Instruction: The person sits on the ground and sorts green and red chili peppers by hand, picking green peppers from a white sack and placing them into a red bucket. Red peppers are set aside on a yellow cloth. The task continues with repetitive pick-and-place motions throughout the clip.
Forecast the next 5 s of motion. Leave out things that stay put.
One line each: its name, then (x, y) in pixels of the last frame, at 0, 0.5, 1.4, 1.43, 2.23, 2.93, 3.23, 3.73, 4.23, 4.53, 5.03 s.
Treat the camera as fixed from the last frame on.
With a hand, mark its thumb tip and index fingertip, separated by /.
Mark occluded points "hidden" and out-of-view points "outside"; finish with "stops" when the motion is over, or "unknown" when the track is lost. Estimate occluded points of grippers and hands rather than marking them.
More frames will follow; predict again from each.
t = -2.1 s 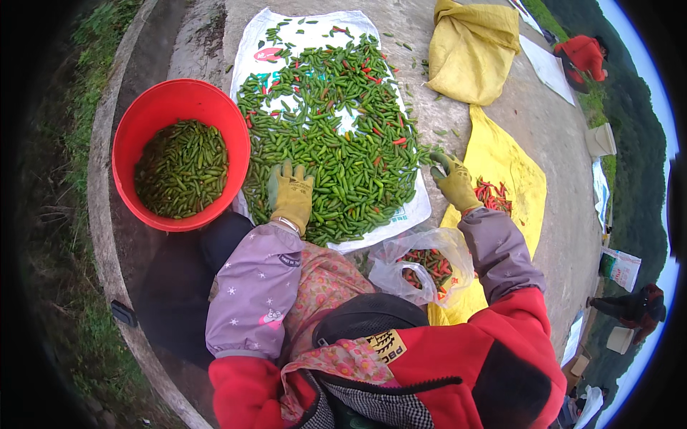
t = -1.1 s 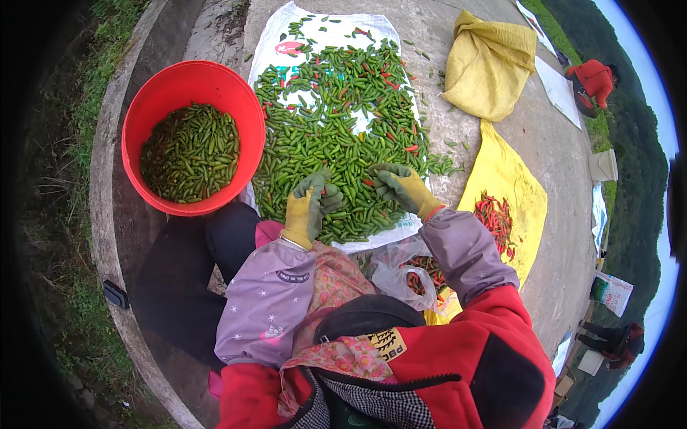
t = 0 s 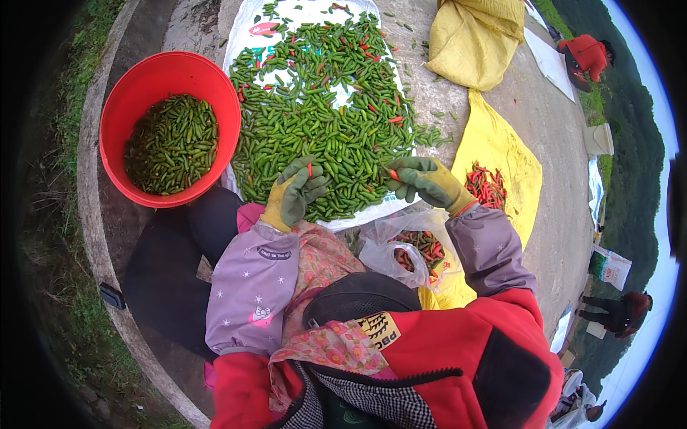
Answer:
red chili pepper: hidden hidden hidden hidden hidden (256, 61) (256, 61) (256, 61) (256, 61) (256, 61) (269, 93)
left hand: (303, 169)/(309, 159) (305, 172)/(312, 160) (302, 168)/(309, 158) (302, 168)/(308, 158) (297, 175)/(300, 162) (297, 166)/(307, 158) (309, 167)/(324, 162) (312, 166)/(329, 158) (312, 159)/(332, 154) stops
right hand: (404, 172)/(389, 172) (414, 142)/(408, 132) (394, 128)/(397, 119) (394, 129)/(396, 121) (314, 170)/(303, 166) (405, 171)/(401, 165) (358, 104)/(353, 91) (277, 120)/(271, 107) (282, 68)/(287, 51) (299, 119)/(296, 112) (285, 98)/(269, 88)

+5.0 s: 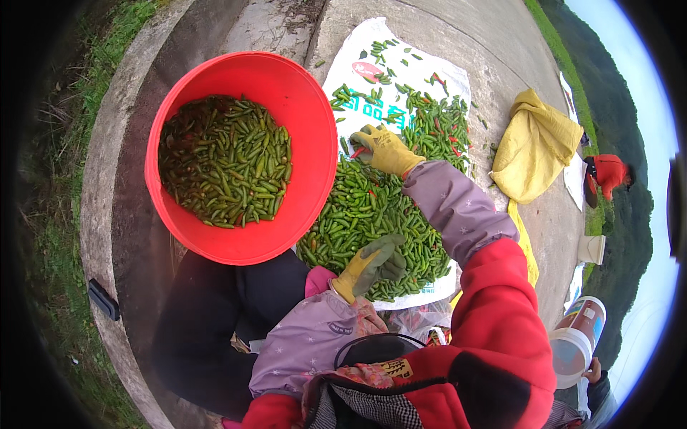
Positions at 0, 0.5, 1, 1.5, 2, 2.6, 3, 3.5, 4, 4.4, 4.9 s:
red chili pepper: (357, 152) (382, 174) (382, 174) (384, 178) (371, 242) (360, 242) (359, 254) (358, 258) (359, 256) (362, 261) (354, 267)
red chili pepper: hidden hidden (372, 196) (372, 196) (372, 196) (372, 196) (372, 196) (372, 196) (370, 187) (390, 189) hidden
left hand: (388, 244)/(400, 241) (375, 228)/(377, 215) (373, 235)/(374, 216) (377, 255)/(375, 235) (374, 238)/(380, 230) (348, 233)/(353, 218) (348, 243)/(355, 227) (349, 247)/(357, 230) (349, 247)/(357, 230) (354, 248)/(359, 236) (347, 243)/(359, 237)
right hand: (363, 159)/(351, 140) (530, 174)/(528, 174) (462, 164)/(458, 155) (390, 183)/(385, 169) (388, 251)/(381, 231) (382, 183)/(394, 175) (377, 172)/(389, 166) (382, 164)/(391, 157) (366, 190)/(371, 170) (389, 186)/(388, 177) (394, 237)/(396, 215)

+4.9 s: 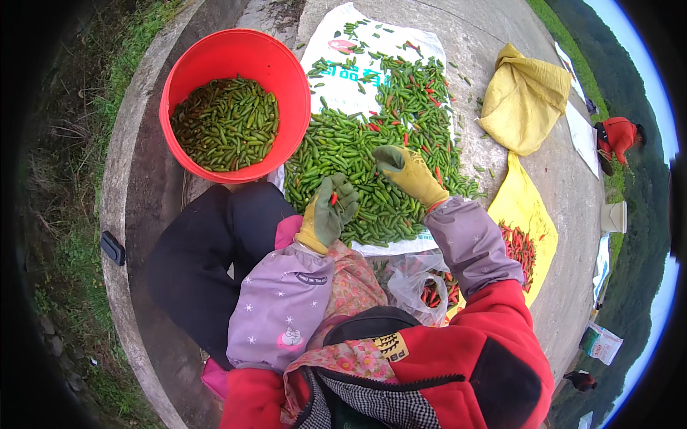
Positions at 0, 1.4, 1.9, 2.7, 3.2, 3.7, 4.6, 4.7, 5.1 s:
red chili pepper: (334, 198) (336, 204) (336, 203) (336, 183) (469, 189) hidden hidden hidden hidden
red chili pepper: hidden (378, 163) (375, 166) (343, 190) hidden hidden hidden hidden hidden
red chili pepper: hidden hidden hidden hidden (393, 156) (393, 156) (393, 156) (393, 156) (375, 162)
left hand: (327, 179)/(343, 177) (333, 178)/(346, 177) (333, 178)/(346, 176) (339, 188)/(341, 171) (345, 178)/(354, 173) (368, 180)/(369, 167) (374, 176)/(375, 165) (371, 176)/(373, 165) (362, 165)/(361, 156)
right hand: (376, 175)/(376, 154) (384, 169)/(385, 161) (379, 167)/(379, 158) (335, 196)/(334, 181) (464, 203)/(462, 198) (467, 199)/(471, 187) (406, 147)/(406, 144) (399, 147)/(405, 143) (387, 154)/(403, 149)

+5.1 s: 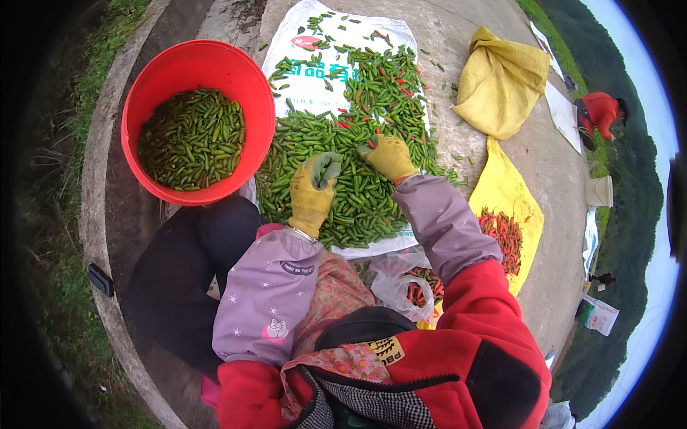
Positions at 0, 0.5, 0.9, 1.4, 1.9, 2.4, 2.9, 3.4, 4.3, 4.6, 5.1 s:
red chili pepper: (345, 167) (325, 175) (326, 179) (412, 203) hidden hidden hidden hidden hidden hidden hidden
red chili pepper: (370, 145) (363, 152) (365, 149) (410, 190) hidden hidden hidden hidden hidden hidden hidden
handful of green chili peppers: hidden hidden hidden hidden hidden (340, 189) (344, 169) (188, 119) hidden hidden hidden
left hand: (334, 169)/(332, 158) (320, 175)/(322, 170) (323, 180)/(320, 171) (363, 212)/(359, 179) (316, 219)/(290, 162) (342, 208)/(312, 154) (364, 193)/(328, 143) (208, 133)/(159, 117) (333, 195)/(315, 150) (324, 202)/(301, 153) (354, 199)/(326, 148)
right hand: (361, 151)/(377, 144) (359, 164)/(366, 151) (354, 153)/(356, 146) (416, 183)/(403, 182) (454, 210)/(466, 190) (347, 177)/(359, 155) (356, 172)/(345, 154) (196, 103)/(201, 86) (337, 151)/(335, 139) (370, 147)/(376, 135) (346, 160)/(357, 144)

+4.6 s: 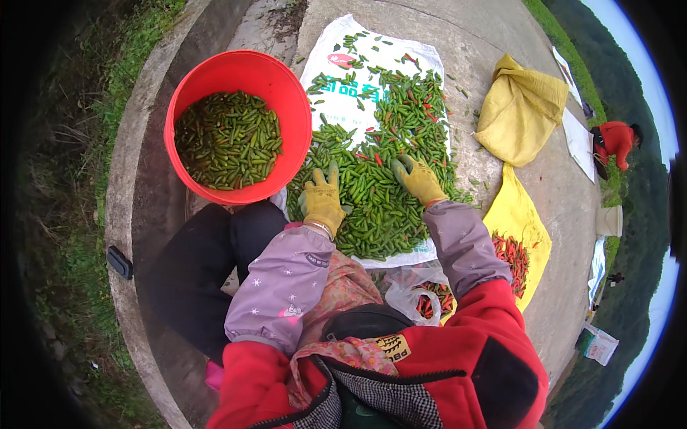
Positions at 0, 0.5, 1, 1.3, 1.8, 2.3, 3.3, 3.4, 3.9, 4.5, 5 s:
handful of green chili peppers: hidden (371, 187) (364, 177) (237, 123) hidden hidden hidden hidden hidden hidden hidden
red chili pepper: hidden hidden hidden hidden hidden (343, 176) (343, 176) (338, 173) (336, 183) (334, 197) (323, 203)
red chili pepper: hidden hidden hidden hidden hidden hidden (348, 204) (348, 204) hidden hidden (321, 195)
red chili pepper: hidden hidden hidden hidden hidden hidden (364, 177) (363, 177) hidden hidden (368, 158)
left hand: (348, 213)/(330, 166) (375, 213)/(354, 164) (379, 200)/(350, 158) (262, 143)/(216, 119) (348, 199)/(345, 177) (334, 205)/(331, 193) (328, 188)/(324, 178) (334, 186)/(329, 176) (332, 194)/(332, 184) (331, 188)/(334, 183) (309, 184)/(322, 184)
right hand: (395, 166)/(401, 155) (371, 177)/(383, 162) (372, 158)/(369, 155) (252, 105)/(257, 96) (374, 147)/(382, 135) (389, 179)/(380, 175) (373, 173)/(379, 163) (368, 178)/(372, 167) (364, 181)/(364, 170) (363, 176)/(362, 162) (379, 153)/(371, 155)

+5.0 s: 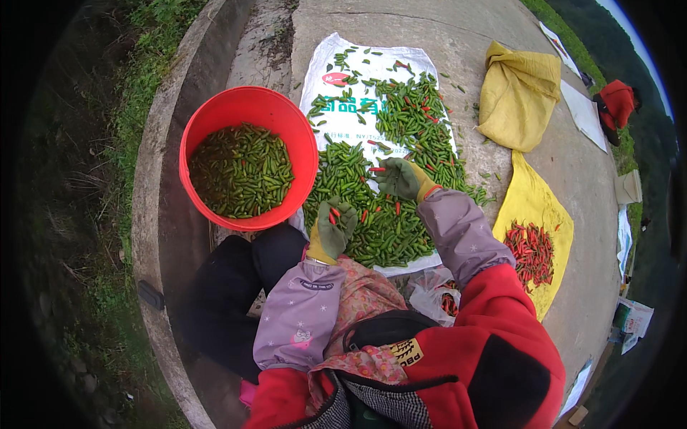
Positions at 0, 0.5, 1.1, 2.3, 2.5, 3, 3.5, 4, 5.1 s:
red chili pepper: (333, 218) (328, 210) hidden (343, 214) (356, 207) (464, 199) hidden hidden hidden
left hand: (323, 203)/(335, 200) (323, 202)/(330, 198) (364, 225)/(357, 212) (317, 203)/(341, 194) (318, 205)/(344, 196) (336, 209)/(338, 201) (363, 221)/(356, 210) (360, 220)/(352, 206) (357, 215)/(358, 211)
right hand: (387, 163)/(379, 165) (363, 185)/(375, 175) (354, 149)/(351, 139) (339, 224)/(343, 207) (345, 216)/(346, 217) (461, 207)/(460, 212) (462, 210)/(460, 197) (403, 211)/(399, 195) (401, 194)/(398, 194)

